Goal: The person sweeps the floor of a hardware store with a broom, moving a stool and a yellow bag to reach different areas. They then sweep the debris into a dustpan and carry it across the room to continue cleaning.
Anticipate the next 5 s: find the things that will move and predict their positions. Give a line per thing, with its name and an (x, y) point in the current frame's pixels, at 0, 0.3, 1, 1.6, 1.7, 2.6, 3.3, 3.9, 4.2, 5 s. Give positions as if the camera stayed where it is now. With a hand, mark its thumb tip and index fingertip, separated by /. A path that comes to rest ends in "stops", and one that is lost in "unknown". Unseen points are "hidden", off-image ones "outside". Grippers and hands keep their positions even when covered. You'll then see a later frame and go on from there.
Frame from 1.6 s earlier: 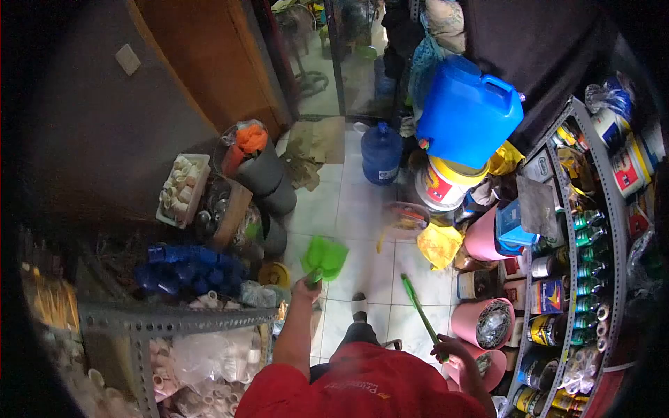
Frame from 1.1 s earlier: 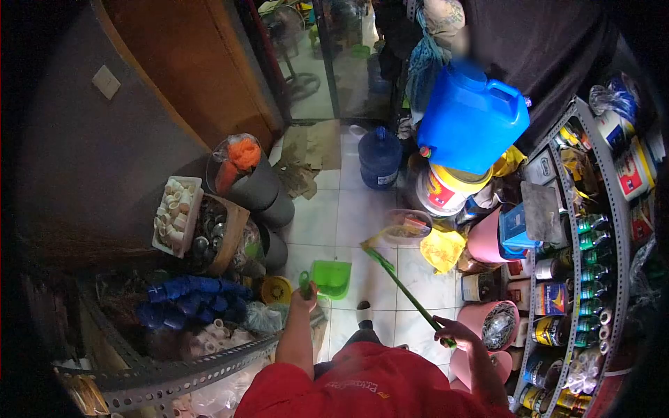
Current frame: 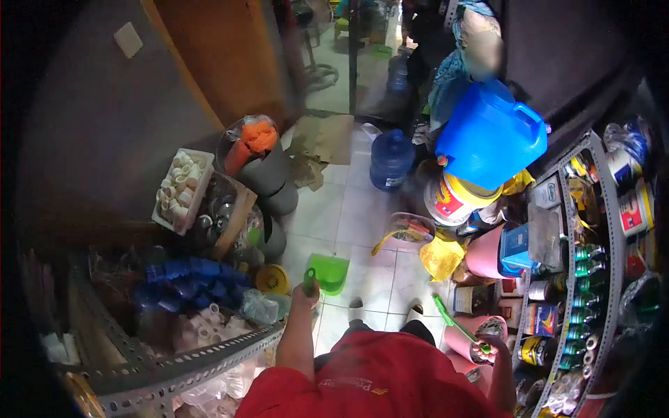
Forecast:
green long-handled dustpan: (325, 275) (332, 275) (331, 273) (317, 273) (315, 274) (325, 271) (350, 241) (351, 233) (347, 238) (349, 269)
green broom: (455, 324) (467, 320) (498, 319) hidden hidden (484, 264) (369, 176) (374, 195) (387, 183) (346, 179)
left hand: (307, 281)/(310, 278) (315, 283)/(318, 280) (323, 284)/(326, 282) (316, 281)/(317, 279) (316, 281)/(318, 279) (321, 283)/(322, 281) (348, 274)/(351, 272) (351, 250)/(355, 249) (351, 262)/(356, 261) (359, 323)/(366, 319)
right hand: (480, 341)/(478, 339) (494, 331)/(494, 331) (487, 316)/(489, 316) (495, 305)/(495, 306) (497, 303)/(498, 304) (523, 266)/(525, 267) (397, 196)/(396, 195) (419, 199)/(418, 200) (393, 191)/(396, 192) (362, 196)/(364, 196)

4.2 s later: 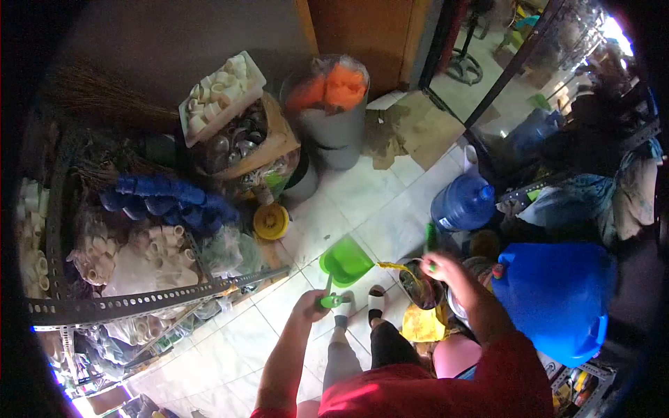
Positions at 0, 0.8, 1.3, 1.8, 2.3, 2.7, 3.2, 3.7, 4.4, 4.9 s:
green long-handled dustpan: (343, 264) (322, 289) (282, 331) (276, 349) (280, 348) (281, 347) (299, 372) (406, 355) (353, 383) (274, 383)
green broom: (431, 242) (395, 204) (319, 330) (342, 328) (362, 358) (320, 384) (375, 413) outside (376, 417) (354, 395)
left hand: (326, 290)/(331, 293) (287, 339)/(296, 340) (267, 365)/(268, 367) (262, 377)/(263, 373) (263, 367)/(263, 366) (265, 360)/(267, 360) outside/(272, 402) (311, 407)/(320, 396) outside (273, 409)/(276, 409)
right hand: (429, 256)/(431, 260) (396, 234)/(398, 236) (338, 361)/(346, 361) (347, 373)/(348, 369) (349, 393)/(349, 392) outside outside outside outside outside/(381, 413)

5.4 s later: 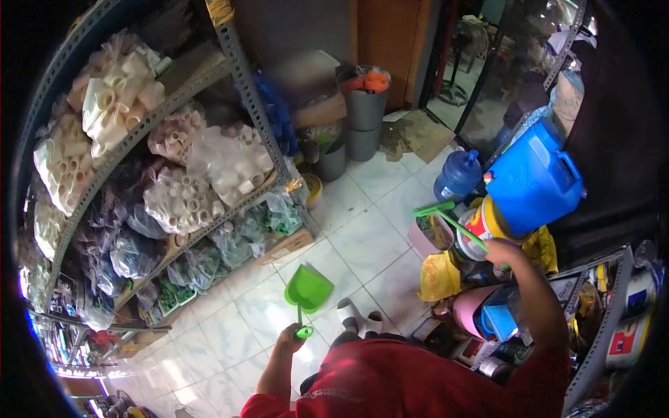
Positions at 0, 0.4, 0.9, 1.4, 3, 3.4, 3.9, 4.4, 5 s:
green long-handled dustpan: (307, 291) (300, 285) (300, 284) (303, 288) (290, 273) (299, 260) (342, 216) (397, 139) (393, 112)
green broom: (460, 228) (461, 245) (467, 252) (496, 222) (453, 120) (456, 125) (455, 119) (446, 121) (415, 91)
left hand: (303, 332)/(303, 328) (299, 325)/(301, 321) (297, 319)/(299, 317) (298, 307)/(300, 307) (278, 297)/(281, 296) (282, 284)/(282, 287) (320, 236)/(320, 239) (383, 151)/(384, 155) (391, 121)/(393, 121)
right hand: (489, 256)/(485, 252) (502, 287)/(497, 283) (502, 281)/(497, 278) (540, 268)/(534, 262) (505, 163)/(505, 159) (496, 162)/(495, 159) (489, 154)/(485, 152) (470, 139)/(469, 141) (432, 96)/(433, 98)

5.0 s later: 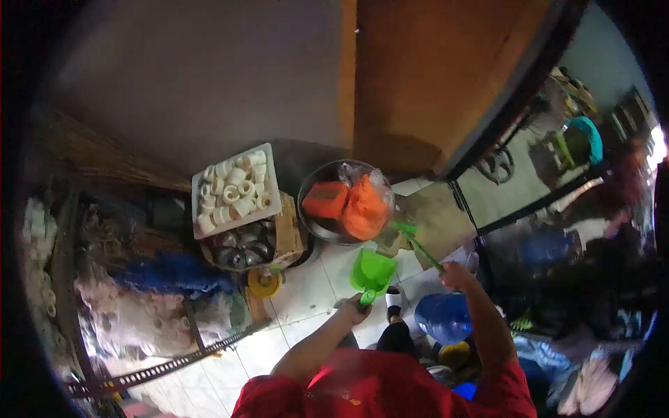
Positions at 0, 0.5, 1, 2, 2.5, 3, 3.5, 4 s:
green long-handled dustpan: (372, 274) (383, 259) (374, 274) (269, 359) (239, 402) outside outside outside
green broom: (423, 251) (434, 229) (432, 256) (330, 373) (301, 366) outside outside outside
left hand: (360, 293)/(364, 295) (392, 277)/(394, 279) (367, 315)/(364, 310) (254, 374)/(256, 376) outside outside outside outside
right hand: (443, 277)/(443, 276) (456, 240)/(461, 242) (467, 276)/(465, 277) (360, 407)/(360, 402) (307, 397)/(309, 391) outside outside outside

